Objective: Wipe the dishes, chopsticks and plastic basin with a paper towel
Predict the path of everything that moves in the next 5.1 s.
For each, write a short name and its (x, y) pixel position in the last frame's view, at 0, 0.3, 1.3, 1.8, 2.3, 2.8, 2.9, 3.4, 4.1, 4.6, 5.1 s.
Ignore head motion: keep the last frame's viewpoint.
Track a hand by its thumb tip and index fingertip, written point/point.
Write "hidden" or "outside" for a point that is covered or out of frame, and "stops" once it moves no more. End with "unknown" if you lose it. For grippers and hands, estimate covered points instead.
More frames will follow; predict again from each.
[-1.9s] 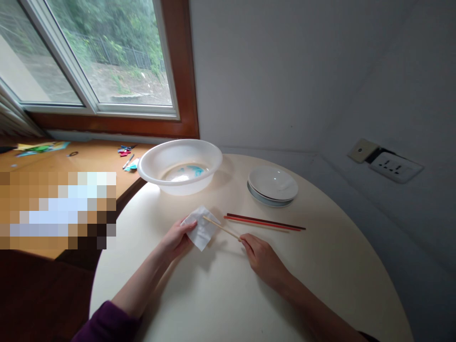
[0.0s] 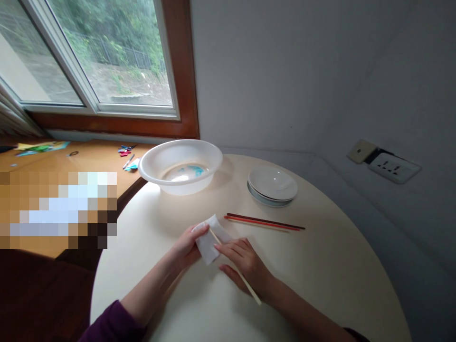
white paper towel: (210, 239) (197, 226) (201, 250) (193, 242) (190, 239) (194, 236) (198, 236) (204, 237) (212, 237) (212, 238) (222, 253)
light wooden chopstick: (236, 267) (216, 235) (215, 251) (220, 244) (228, 240) (231, 239) (234, 239) (245, 235) (261, 227) (233, 234) (224, 244)
left hand: (211, 226)/(215, 228) (194, 216)/(194, 214) (200, 220)/(195, 235) (192, 215)/(185, 230) (189, 214)/(181, 228) (193, 215)/(190, 224) (199, 216)/(198, 225) (205, 218)/(208, 222) (209, 221)/(217, 228) (206, 220)/(221, 222) (224, 237)/(230, 241)
right hand: (222, 264)/(215, 249) (234, 253)/(224, 246) (224, 255)/(227, 264) (234, 248)/(237, 257) (241, 242)/(244, 251) (249, 242)/(252, 251) (252, 239)/(256, 253) (259, 235)/(258, 245) (260, 226)/(256, 229) (240, 242)/(237, 254) (225, 247)/(222, 258)

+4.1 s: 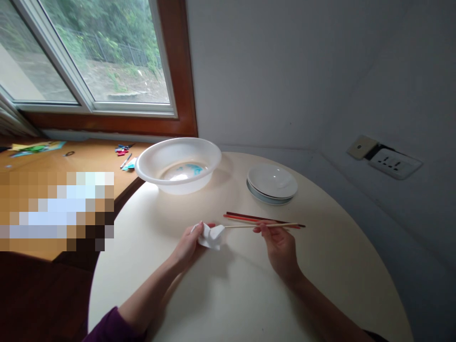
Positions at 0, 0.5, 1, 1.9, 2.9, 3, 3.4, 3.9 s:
white paper towel: (212, 237) (211, 238) (221, 252) (188, 238) (180, 236) stops
light wooden chopstick: (261, 226) (233, 235) (224, 245) (214, 252) (237, 230) (243, 230) (259, 227) (257, 226)
left hand: (207, 221)/(216, 227) (205, 219)/(220, 221) (223, 236)/(229, 241) (180, 208)/(178, 226) (191, 212)/(190, 216) stops
right hand: (260, 225)/(256, 228) (239, 242)/(236, 254) (225, 247)/(221, 258) (222, 257)/(226, 269) (249, 232)/(246, 236) (253, 231)/(250, 234) (268, 230)/(266, 233) (261, 226)/(258, 211)

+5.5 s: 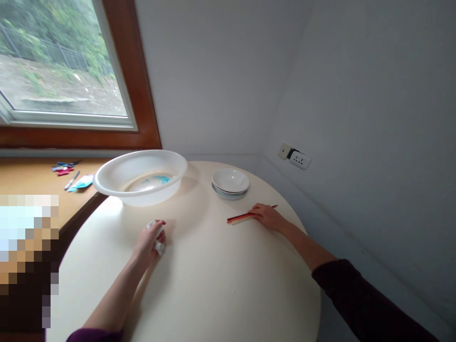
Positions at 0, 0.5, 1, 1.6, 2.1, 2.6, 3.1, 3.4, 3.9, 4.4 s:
white paper towel: (159, 242) (173, 241) (183, 248) (265, 245) (273, 239) stops
stack of white dishes: (231, 180) (231, 180) (231, 180) (231, 180) (231, 180) (230, 181) (223, 179) (217, 176) stops
pale blue plate: (230, 194) (230, 194) (230, 194) (230, 194) (230, 194) (229, 195) (222, 193) (216, 191) stops
left hand: (166, 221)/(162, 224) (175, 225)/(181, 218) (184, 227)/(188, 216) (186, 231)/(185, 230) (183, 230)/(176, 232) (180, 229)/(175, 230) (181, 229)/(176, 229) (178, 229)/(174, 229) (172, 222)/(173, 225) (181, 242)/(187, 216)
right hand: (253, 214)/(247, 214) (241, 210)/(234, 210) (182, 235)/(188, 226) (263, 232)/(255, 229) (262, 213)/(260, 202) (242, 176)/(241, 175) (233, 178)/(233, 178) (227, 173)/(228, 172) (237, 180)/(236, 188) (209, 246)/(203, 222)

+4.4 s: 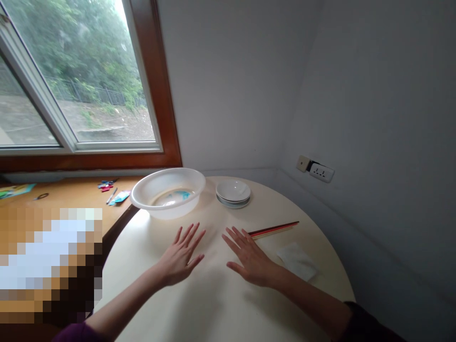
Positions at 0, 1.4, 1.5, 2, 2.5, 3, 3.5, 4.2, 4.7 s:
stack of white dishes: (233, 190) (233, 190) (233, 190) (233, 190) (233, 191) (235, 191) (255, 184) (261, 191) (260, 192)
pale blue plate: (233, 203) (233, 203) (233, 203) (233, 203) (231, 204) (231, 205) (228, 194) stops
left hand: (202, 255)/(206, 230) (204, 248)/(210, 240) (207, 239)/(213, 232) (226, 211)/(225, 204) (231, 210)/(227, 206) (230, 210)/(226, 207) (228, 208)/(223, 207) (227, 207)/(223, 205) (225, 206)/(221, 202)
right hand: (228, 262)/(222, 236) (226, 272)/(219, 252) (226, 266)/(220, 254) (237, 206)/(240, 191) (235, 205)/(238, 202) (235, 202)/(239, 202) (250, 197)/(256, 197) (256, 203)/(262, 203) (252, 204)/(263, 203)

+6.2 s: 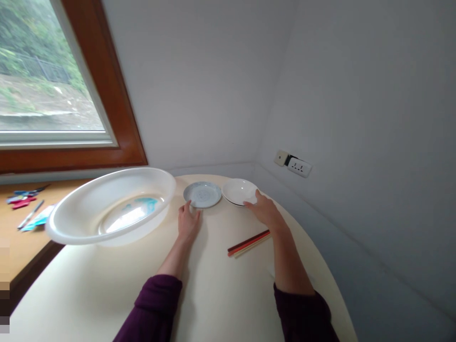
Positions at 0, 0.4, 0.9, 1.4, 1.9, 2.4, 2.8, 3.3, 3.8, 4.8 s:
light wooden chopstick: (254, 246) (254, 246) (265, 248) (262, 242) (232, 207) (205, 183) (206, 188) (209, 192) stops
bunch of red, dark and wooden chopsticks: (254, 241) (254, 241) (259, 240) (258, 235) (228, 201) (200, 181) (201, 186) (202, 189) stops
left hand: (197, 211)/(191, 201) (250, 253)/(245, 239) (246, 258)/(244, 249) (242, 257)/(244, 253) (225, 227)/(225, 226) (200, 201)/(199, 195) (198, 201)/(197, 195) (201, 201)/(198, 196) (203, 179)/(200, 176) (120, 239)/(114, 237)
right hand: (244, 203)/(255, 190) (265, 228)/(264, 216) (276, 235)/(269, 229) (274, 237)/(268, 232) (268, 247)/(266, 228) (259, 250)/(253, 238) (256, 251)/(250, 240) (255, 251)/(248, 240) (256, 250)/(249, 240) (261, 259)/(253, 250)

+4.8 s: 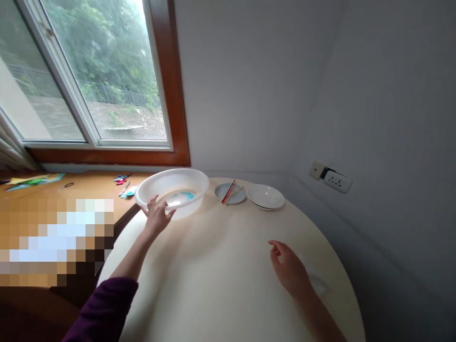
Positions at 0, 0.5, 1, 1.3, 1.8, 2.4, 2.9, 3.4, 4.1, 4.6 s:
white paper towel: (317, 284) (251, 231) (209, 197) (178, 212) stops
white plastic basin: (172, 193) (166, 226) (167, 237) (166, 208) stops
left hand: (172, 209)/(169, 208) (136, 259)/(130, 258) (116, 279)/(103, 251) (101, 280)/(101, 282) (163, 298)/(176, 277) (176, 282)/(189, 257) unknown

